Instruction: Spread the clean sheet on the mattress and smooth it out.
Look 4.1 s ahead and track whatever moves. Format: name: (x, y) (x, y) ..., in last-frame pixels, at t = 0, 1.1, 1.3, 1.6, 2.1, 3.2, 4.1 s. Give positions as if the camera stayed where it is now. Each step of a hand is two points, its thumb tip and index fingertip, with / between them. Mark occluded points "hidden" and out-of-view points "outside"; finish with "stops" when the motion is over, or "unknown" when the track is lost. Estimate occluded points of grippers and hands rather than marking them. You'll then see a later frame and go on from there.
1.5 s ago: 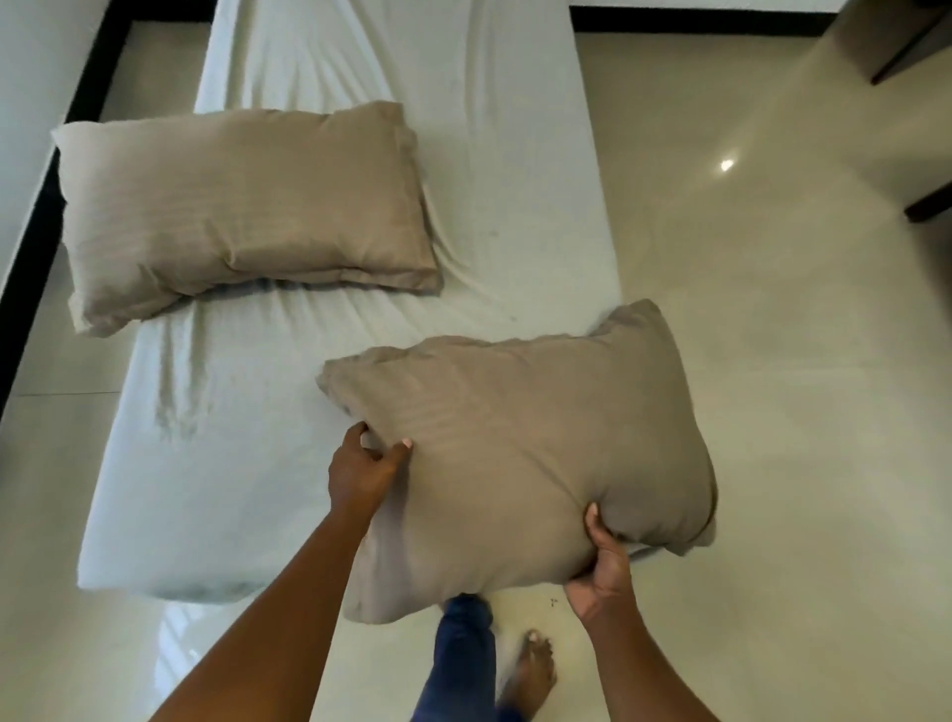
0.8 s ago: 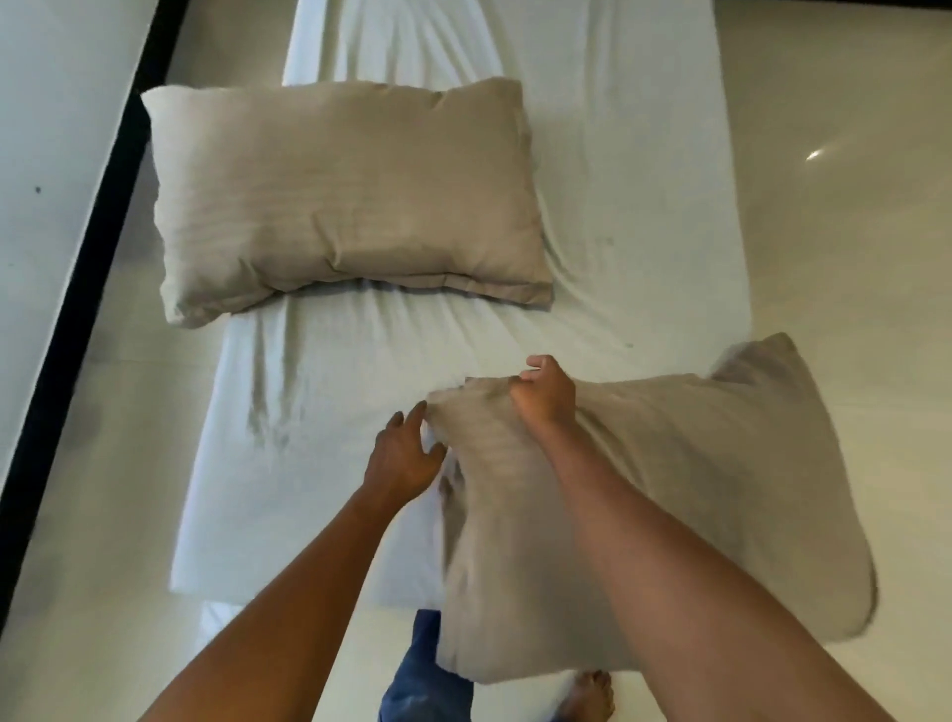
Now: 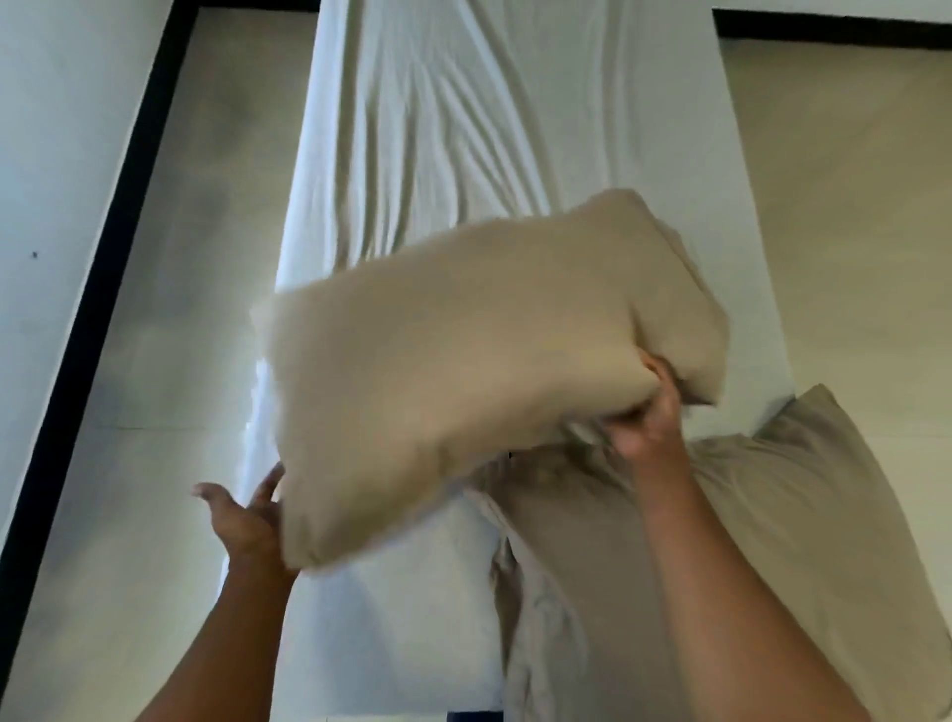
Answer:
taupe pillow: (729, 573) (531, 470) (531, 612) (459, 576) (846, 552) (615, 566) (615, 566)
beige pillow: (483, 354) (784, 604) (785, 582) (746, 503) (640, 451) (634, 475) (634, 475)
light grey bed sheet: (521, 164) (521, 164) (521, 164) (521, 164) (521, 164) (376, 310) (381, 141)
left hand: (209, 471)/(292, 458) (722, 477)/(653, 437) (716, 485)/(671, 513) (650, 437)/(629, 465) (458, 395)/(442, 414) (183, 467)/(194, 472) (252, 251)/(250, 263)
right hand: (628, 352)/(613, 343) (928, 697)/(860, 669) (887, 674)/(837, 656) (844, 598)/(843, 588) (759, 583)/(718, 577) (254, 439)/(266, 442) (260, 302)/(262, 307)

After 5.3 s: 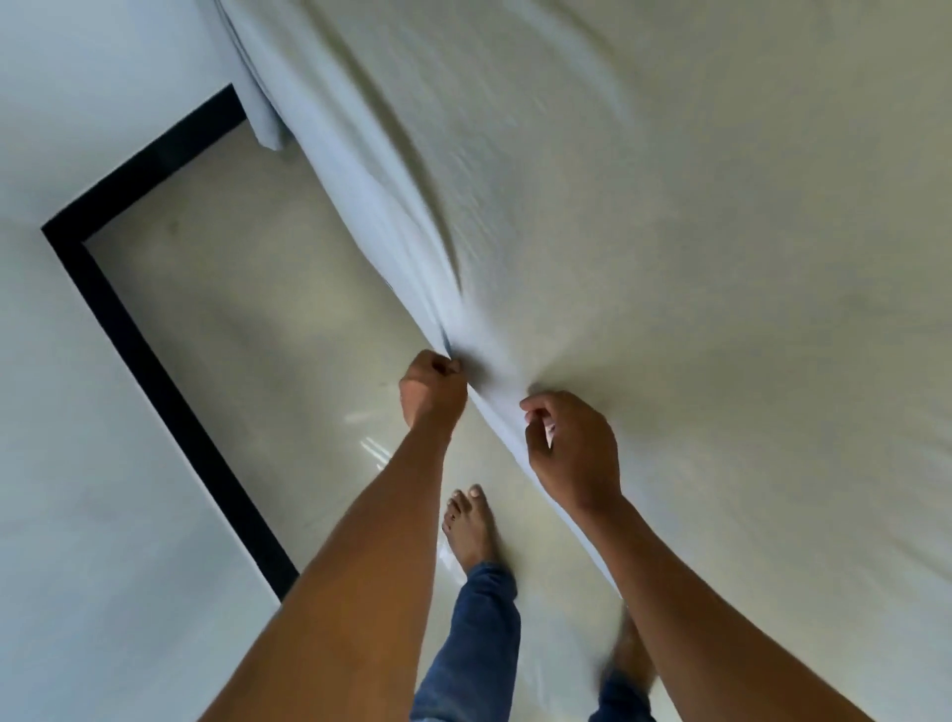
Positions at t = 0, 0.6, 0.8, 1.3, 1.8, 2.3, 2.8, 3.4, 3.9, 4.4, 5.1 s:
light grey bed sheet: (669, 283) (558, 41) outside outside outside outside outside outside (420, 23) stops
left hand: (451, 372)/(456, 371) (342, 204)/(355, 209) (292, 184)/(295, 186) outside outside outside outside outside outside outside outside
right hand: (538, 419)/(526, 408) (400, 185)/(384, 166) (351, 85)/(340, 68) outside outside outside outside (197, 30)/(214, 20) outside outside outside

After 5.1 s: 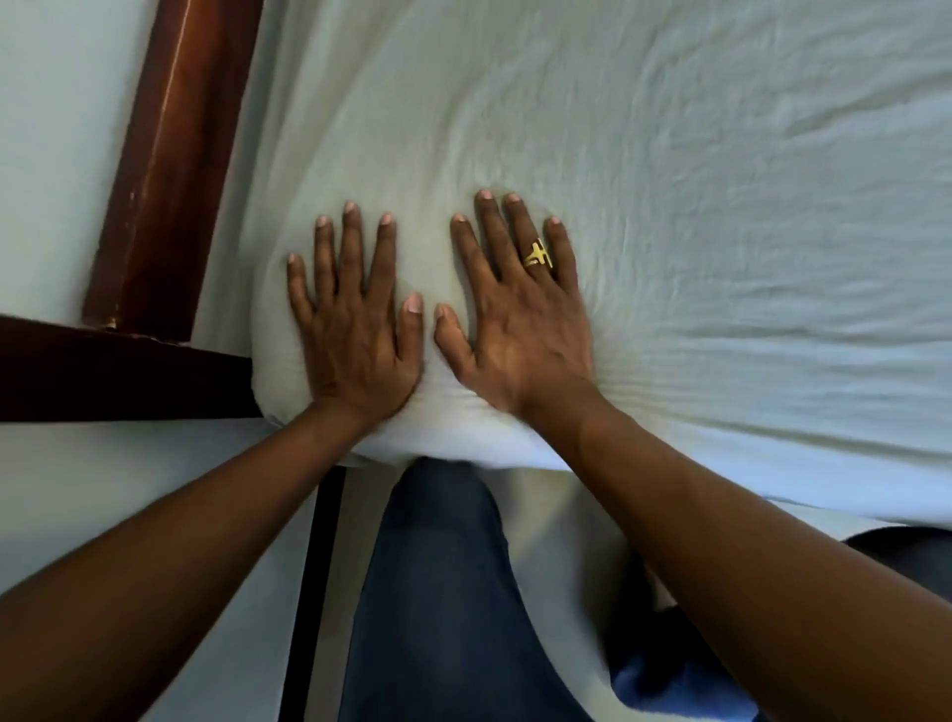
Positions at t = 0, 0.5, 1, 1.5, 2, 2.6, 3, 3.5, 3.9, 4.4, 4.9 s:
light grey bed sheet: (654, 223) (654, 223) (654, 223) (607, 249) (629, 225) (602, 235) (596, 276) (594, 271) (588, 272) (562, 277) (553, 254)
left hand: (411, 295)/(382, 223) (402, 326)/(389, 261) (358, 377)/(359, 314) (288, 428)/(298, 433) (320, 435)/(330, 431) (335, 428)/(313, 419) (309, 479)/(307, 491) (291, 468)/(313, 454) (303, 482)/(323, 462) (314, 441)/(328, 434) (301, 445)/(307, 459)
right hand: (447, 305)/(474, 216) (466, 348)/(491, 277) (438, 378)/(483, 331) (388, 406)/(427, 358) (386, 406)/(426, 353) (383, 405)/(423, 349) (383, 403)/(422, 349) (382, 404)/(419, 347) (375, 408)/(396, 363) (315, 507)/(291, 461) (305, 474)/(302, 421)

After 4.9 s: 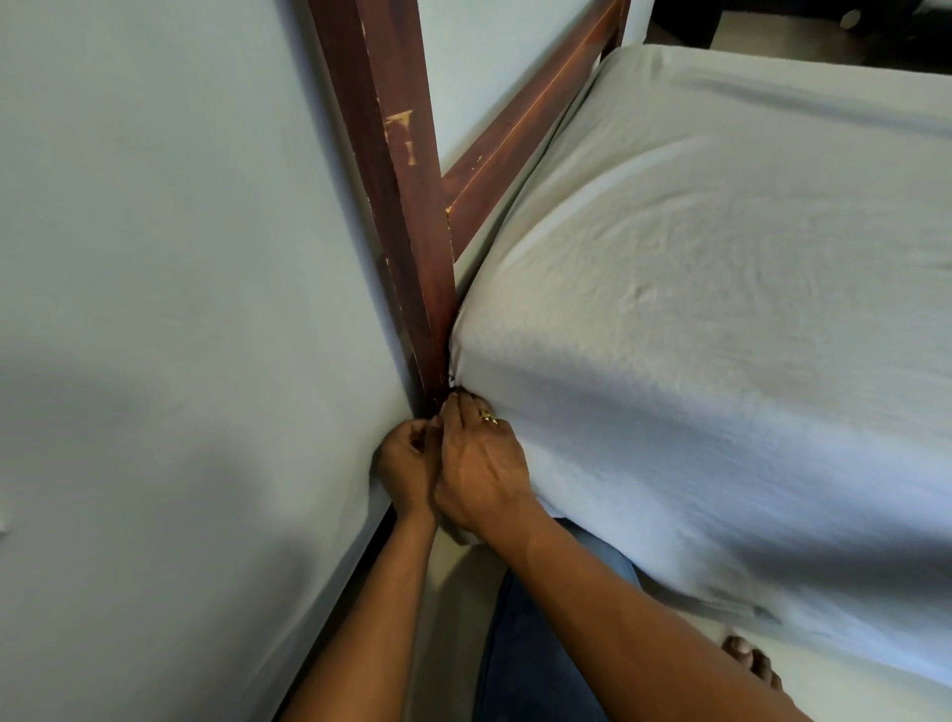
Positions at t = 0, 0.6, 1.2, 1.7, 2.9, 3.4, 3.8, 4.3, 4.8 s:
light grey bed sheet: (729, 313) (745, 317) (744, 313) (746, 324) (720, 321) (735, 313) (751, 325) (719, 313) (759, 318)
left hand: (432, 432)/(444, 439) (477, 395)/(463, 373) (426, 440)/(441, 419) (428, 415)/(439, 395) (450, 398)/(451, 418) (453, 417)/(447, 389) (488, 395)/(480, 360) (461, 397)/(482, 378) (456, 458)/(467, 410)
right hand: (439, 451)/(452, 402) (446, 483)/(448, 397) (443, 486)/(446, 392) (472, 479)/(456, 429) (453, 463)/(447, 416) (478, 477)/(464, 396) (488, 488)/(478, 447) (487, 486)/(483, 421) (486, 508)/(486, 443)

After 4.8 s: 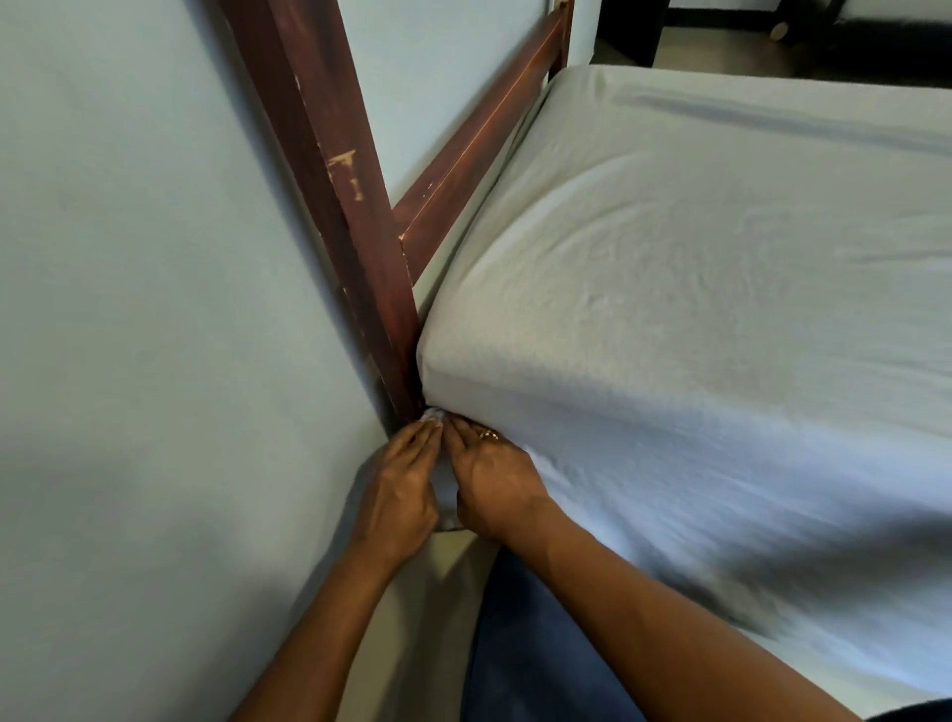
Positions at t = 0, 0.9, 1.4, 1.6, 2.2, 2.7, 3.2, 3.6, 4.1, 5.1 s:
light grey bed sheet: (699, 320) (710, 320) (715, 314) (711, 315) (715, 308) (710, 310) (715, 303) (757, 315) (836, 327) (906, 329)
left hand: (431, 475)/(438, 426) (471, 482)/(463, 417) (464, 467)/(483, 413) (471, 479)/(481, 420) (474, 476)/(481, 410) (461, 465)/(483, 418) (448, 467)/(467, 416) (506, 480)/(515, 457) (627, 522)/(642, 463) (716, 573)/(722, 491)
right hand: (463, 521)/(460, 457) (467, 500)/(475, 416) (487, 495)/(503, 415) (479, 497)/(501, 418) (480, 504)/(491, 428) (497, 510)/(492, 432) (460, 476)/(473, 410) (568, 518)/(577, 453) (652, 567)/(651, 489) (718, 562)/(737, 493)

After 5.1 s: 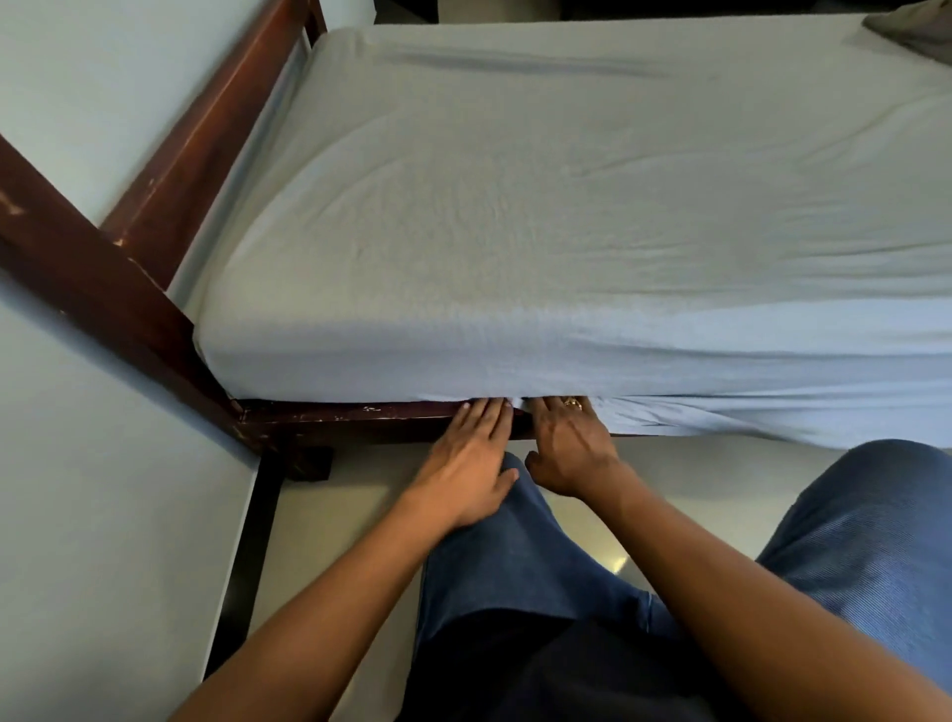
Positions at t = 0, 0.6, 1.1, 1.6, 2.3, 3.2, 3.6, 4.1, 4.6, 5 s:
light grey bed sheet: (595, 223) (595, 221) (628, 231) (626, 226) (641, 231) (705, 230) (722, 230) (712, 243) (789, 223) (789, 223)
left hand: (518, 459)/(511, 393) (468, 461)/(461, 395) (557, 463)/(571, 398) (617, 461)/(623, 390) (713, 451)/(707, 391) (773, 458)/(785, 388) (815, 448)/(839, 389) (860, 457)/(856, 443) outside outside
right hand: (522, 450)/(529, 390) (510, 467)/(517, 404) (586, 468)/(596, 404) (629, 470)/(643, 400) (737, 438)/(727, 398) (792, 460)/(803, 396) (821, 449)/(819, 391) (863, 439)/(849, 404) outside outside

